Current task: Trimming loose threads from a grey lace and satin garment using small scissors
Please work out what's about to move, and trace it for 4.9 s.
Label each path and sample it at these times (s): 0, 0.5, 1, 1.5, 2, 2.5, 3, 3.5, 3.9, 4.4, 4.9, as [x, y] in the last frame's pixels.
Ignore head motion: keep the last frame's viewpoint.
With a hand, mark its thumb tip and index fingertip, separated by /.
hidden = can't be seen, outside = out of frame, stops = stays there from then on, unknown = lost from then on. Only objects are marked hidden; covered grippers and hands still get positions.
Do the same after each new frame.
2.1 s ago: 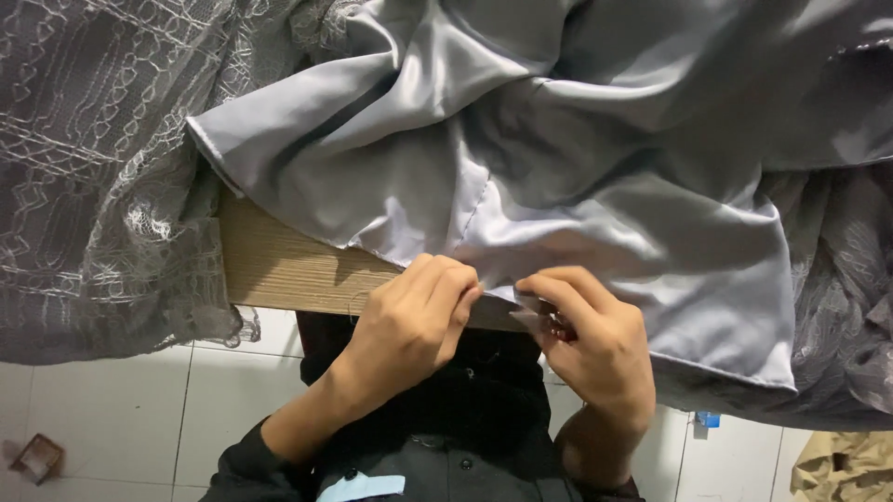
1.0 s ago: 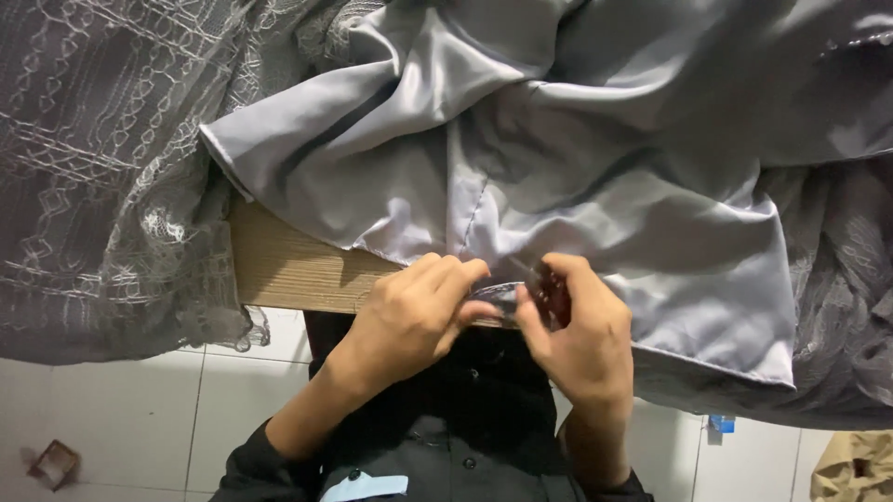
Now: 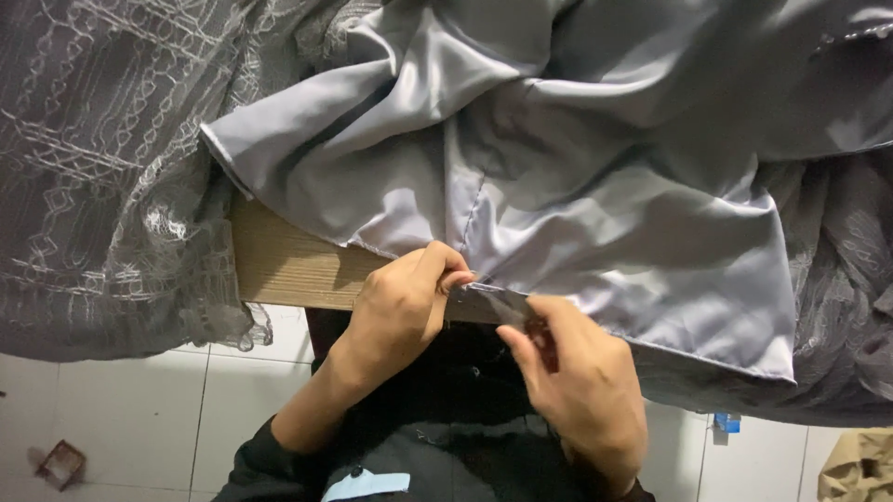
small red-handled thread scissors: [525, 317] [491, 307] [493, 304] [519, 283] [521, 281] [520, 285] [490, 310] [470, 297] [488, 297] [467, 292] [540, 278]
left hand: [460, 270]/[455, 278] [463, 273]/[451, 280] [462, 272]/[449, 278] [452, 275]/[456, 270] [468, 279]/[470, 279] [460, 275]/[446, 296] [458, 264]/[444, 268] [453, 261]/[442, 265] [450, 258]/[439, 261] [447, 256]/[437, 260] [408, 380]/[388, 367]
right hand: [508, 330]/[527, 312] [482, 320]/[498, 309] [487, 319]/[500, 312] [508, 298]/[526, 287] [509, 296]/[528, 290] [507, 298]/[526, 290] [483, 325]/[496, 312] [469, 310]/[481, 303] [485, 314]/[502, 305] [470, 305]/[483, 309] [524, 288]/[542, 267]

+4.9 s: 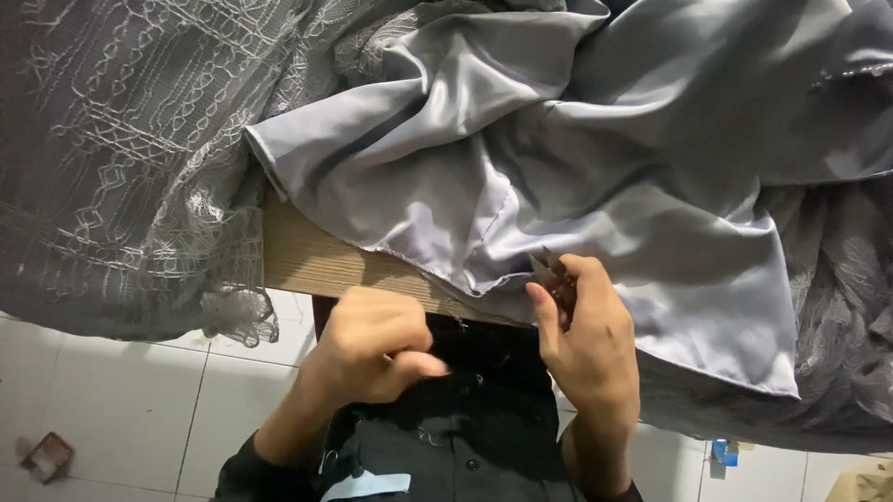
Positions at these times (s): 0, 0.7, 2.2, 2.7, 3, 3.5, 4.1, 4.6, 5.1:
grey satin and lace garment: [575, 181] [587, 178] [593, 183] [595, 182] [596, 183] [597, 182] [600, 184] [594, 196] [582, 194]
small red-handled thread scissors: [555, 280] [594, 295] [591, 288] [571, 294] [553, 304] [540, 292] [529, 290] [558, 301] [650, 254]
left hand: [437, 355]/[412, 349] [480, 273]/[488, 272] [517, 263]/[515, 263] [518, 260]/[503, 259] [517, 257]/[503, 254] [521, 262]/[508, 257] [519, 258]/[506, 260] [508, 250]/[500, 249] [510, 274]/[477, 262]
right hand: [540, 290]/[558, 270] [569, 282]/[561, 287] [566, 274]/[555, 272] [547, 279]/[544, 278] [531, 310]/[539, 287] [534, 301]/[537, 290] [524, 296]/[529, 296] [523, 303]/[540, 277] [605, 237]/[618, 237]

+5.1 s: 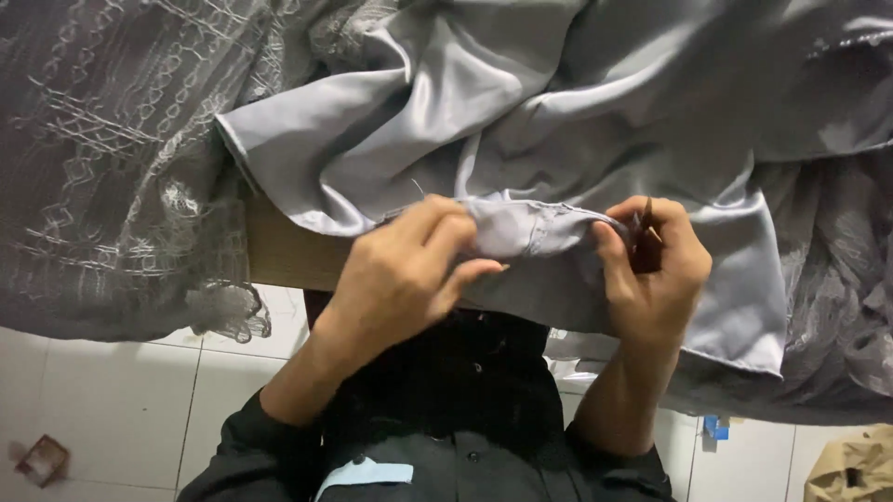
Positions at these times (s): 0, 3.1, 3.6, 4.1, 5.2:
grey satin and lace garment: [572, 174] hidden [682, 151] [677, 144] [685, 130]
small red-handled thread scissors: [642, 234] hidden [859, 337] [693, 304] [602, 213]
left hand: [499, 261]/[465, 249] [422, 216]/[395, 141] [372, 130]/[365, 98] [496, 109]/[489, 101] [463, 178]/[496, 172]

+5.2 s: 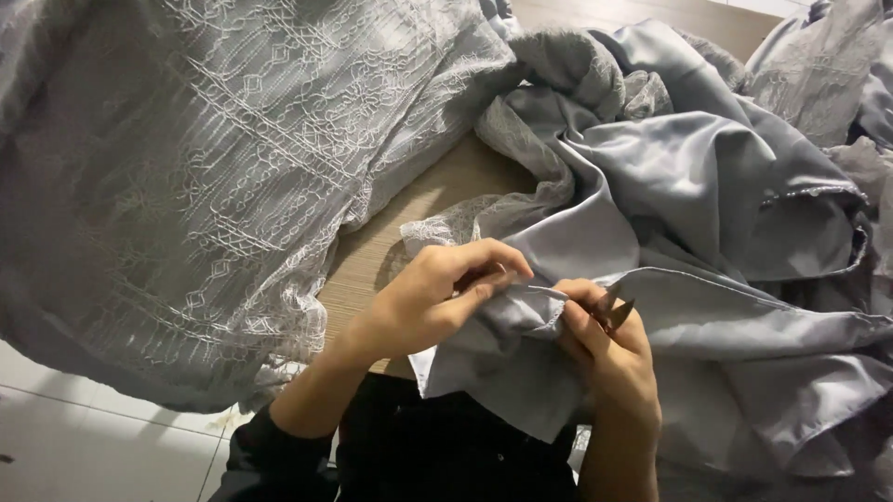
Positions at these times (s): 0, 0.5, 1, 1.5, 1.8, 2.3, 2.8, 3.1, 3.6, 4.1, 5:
grey satin and lace garment: [663, 258] [651, 262] [650, 258] [644, 256] [652, 262] [659, 266] [666, 269] [666, 268] [668, 269] [673, 268] [682, 272]
small red-handled thread scissors: [610, 315] [592, 320] [597, 314] [578, 326] [534, 317] [536, 320] [590, 332] [590, 320] [563, 318] [585, 340] [594, 337]
left hand: [503, 285]/[527, 281] [522, 302]/[519, 304] [510, 280]/[509, 286] [504, 273]/[507, 268] [509, 282]/[510, 277] [518, 295]/[515, 287] [531, 331]/[527, 298] [533, 314]/[528, 301] [526, 307]/[519, 305] [510, 295]/[510, 293] [512, 307]/[508, 307]
right hand: [568, 306]/[548, 303] [551, 312]/[531, 314] [555, 306]/[535, 305] [551, 324]/[572, 308] [520, 331]/[536, 320] [534, 325]/[534, 328] [545, 310]/[539, 283] [546, 306]/[534, 308] [532, 299]/[525, 303] [563, 335]/[578, 321] [574, 333]/[591, 323]

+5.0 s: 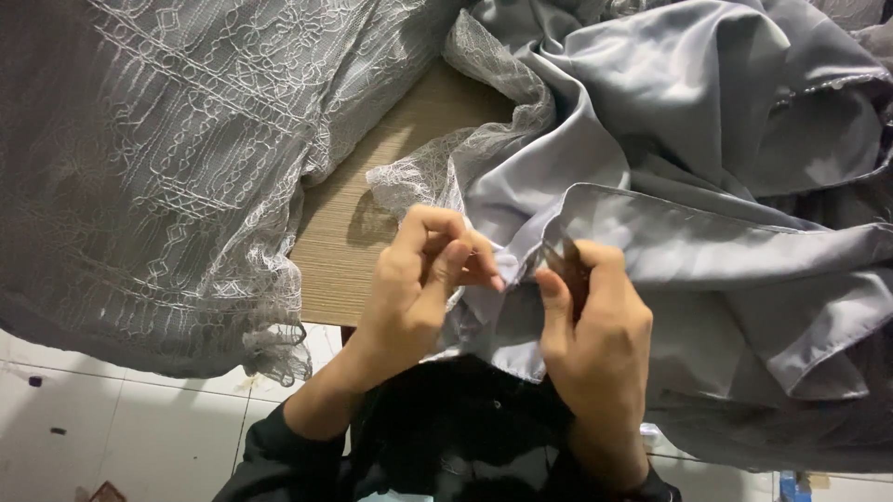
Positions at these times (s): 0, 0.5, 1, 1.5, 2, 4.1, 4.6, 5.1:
grey satin and lace garment: [659, 188] [651, 189] [652, 200] [644, 203] [637, 204] [609, 206] [611, 203] [636, 238]
small red-handled thread scissors: [571, 273] [569, 259] [553, 308] [573, 279] [572, 290] hidden hidden hidden
left hand: [468, 247]/[468, 248] [487, 293]/[453, 281] [414, 260]/[424, 278] [402, 225]/[389, 226] [457, 264]/[461, 271] [298, 150]/[302, 141] [346, 166]/[341, 153] [484, 444]/[521, 451]
right hand: [547, 271]/[568, 259] [534, 248]/[559, 251] [500, 278]/[506, 276] [524, 280]/[519, 277] [515, 265]/[529, 241] unknown

